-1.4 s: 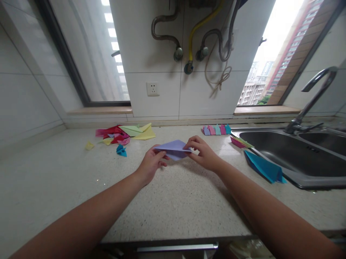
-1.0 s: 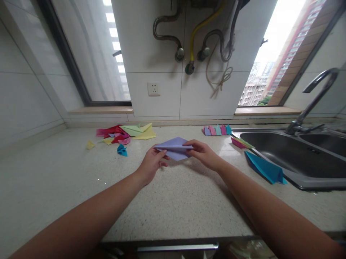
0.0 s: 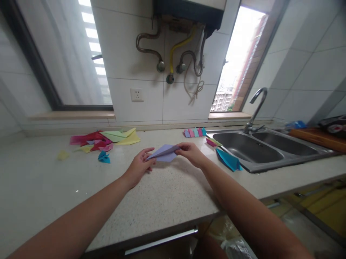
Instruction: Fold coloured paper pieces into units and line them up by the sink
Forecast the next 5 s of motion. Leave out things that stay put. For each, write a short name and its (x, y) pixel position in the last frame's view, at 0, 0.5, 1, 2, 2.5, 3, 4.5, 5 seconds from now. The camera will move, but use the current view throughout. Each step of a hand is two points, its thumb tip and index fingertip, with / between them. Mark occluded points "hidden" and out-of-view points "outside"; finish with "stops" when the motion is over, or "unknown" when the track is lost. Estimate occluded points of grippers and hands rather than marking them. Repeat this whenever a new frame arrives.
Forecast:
purple paper airplane: (165, 153) (230, 147) (236, 156) (229, 157) (227, 156) (226, 155) (235, 157) (226, 158)
left hand: (157, 159)/(155, 149) (160, 164)/(158, 152) (162, 167)/(160, 154) (160, 166)/(162, 159) (161, 166)/(163, 161) (161, 166)/(163, 163) (163, 171)/(164, 174) (165, 173)/(165, 175)
right hand: (176, 153)/(174, 150) (236, 154)/(238, 147) (240, 162)/(242, 157) (239, 156)/(236, 159) (237, 154)/(235, 156) (232, 151)/(235, 146) (199, 145)/(197, 143) (232, 159)/(230, 153)

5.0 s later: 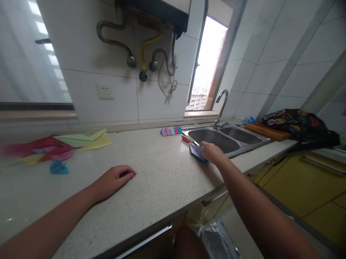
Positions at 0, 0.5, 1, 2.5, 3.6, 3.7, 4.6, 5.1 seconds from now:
small blue origami crane: (59, 168) (59, 168) (59, 168) (59, 168) (79, 154) (92, 151) (118, 158) (119, 155)
left hand: (135, 175)/(136, 177) (135, 174)/(137, 177) (134, 173)/(136, 177) (118, 166)/(124, 164) (81, 156)/(82, 157) (92, 152)/(93, 155) (116, 157)/(122, 161) (122, 164)/(124, 160)
right hand: (202, 152)/(200, 147) (200, 152)/(198, 147) (201, 152)/(197, 147) (128, 163)/(125, 158) (132, 162)/(129, 158) (130, 163)/(127, 157) (121, 163)/(122, 160) (123, 161)/(124, 158)

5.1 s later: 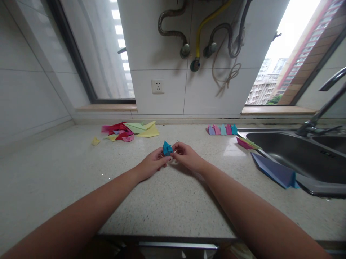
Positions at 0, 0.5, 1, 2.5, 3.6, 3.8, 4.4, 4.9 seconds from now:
small blue origami crane: (168, 149) (168, 150) (171, 148) (166, 147) (167, 157) (168, 157) (169, 157) (169, 155)
left hand: (171, 158)/(171, 154) (168, 157)/(169, 154) (166, 154)/(166, 152) (169, 155)/(169, 153) (166, 159)/(167, 155) (165, 159)/(167, 155) (165, 159)/(166, 158) (168, 160)/(166, 161)
right hand: (171, 155)/(171, 152) (170, 156)/(172, 152) (170, 155)/(173, 151) (168, 156)/(174, 149) (170, 160)/(169, 154) (172, 159)/(169, 155) (172, 158)/(170, 158) (170, 158)/(172, 159)

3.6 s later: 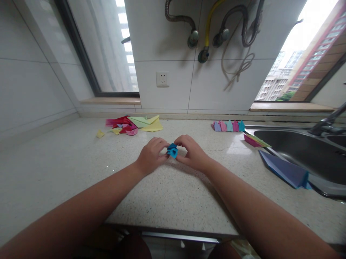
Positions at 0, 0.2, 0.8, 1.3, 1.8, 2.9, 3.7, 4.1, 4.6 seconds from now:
small blue origami crane: (172, 151) (172, 151) (173, 152) (174, 149) (173, 150) (170, 145) (172, 141) (174, 144) (174, 144)
left hand: (170, 154)/(171, 149) (169, 153)/(171, 150) (169, 153)/(171, 152) (173, 154)/(170, 155) (172, 146)/(172, 148) (170, 145)/(168, 147) (173, 146)/(172, 144) (170, 145)/(171, 143) (168, 146)/(171, 144)
right hand: (175, 155)/(174, 148) (176, 154)/(174, 150) (177, 153)/(175, 152) (175, 153)/(177, 154) (174, 148)/(176, 152) (174, 148)/(174, 150) (176, 143)/(175, 143) (173, 147)/(173, 145) (173, 147)/(172, 146)

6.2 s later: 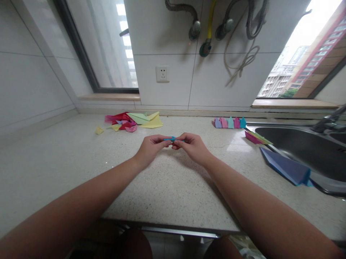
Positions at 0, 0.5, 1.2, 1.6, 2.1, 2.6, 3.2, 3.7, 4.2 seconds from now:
small blue origami crane: (172, 140) (171, 139) (172, 141) (174, 148) (173, 144) (174, 143) (175, 141) (174, 137) (173, 136)
left hand: (171, 142)/(172, 139) (170, 141)/(170, 139) (172, 142)/(169, 142) (173, 150)/(169, 151) (170, 145)/(169, 146) (171, 146)/(170, 146) (173, 144)/(174, 144) stops
right hand: (174, 142)/(176, 143) (175, 141)/(175, 140) (175, 143)/(176, 144) (179, 148)/(180, 149) (180, 147)/(180, 146) (182, 145)/(183, 145) (177, 143)/(179, 138) (177, 140)/(177, 140) (176, 141)/(180, 139)

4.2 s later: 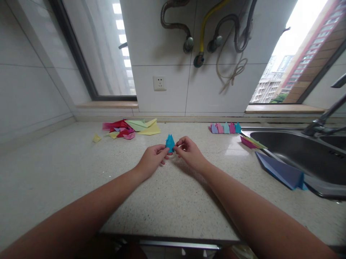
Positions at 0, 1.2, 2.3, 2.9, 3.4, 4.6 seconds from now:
right hand: (174, 148)/(178, 146) (172, 149)/(174, 147) (173, 148)/(175, 145) (176, 142)/(176, 148) (175, 143)/(176, 149) (170, 150)/(174, 151)

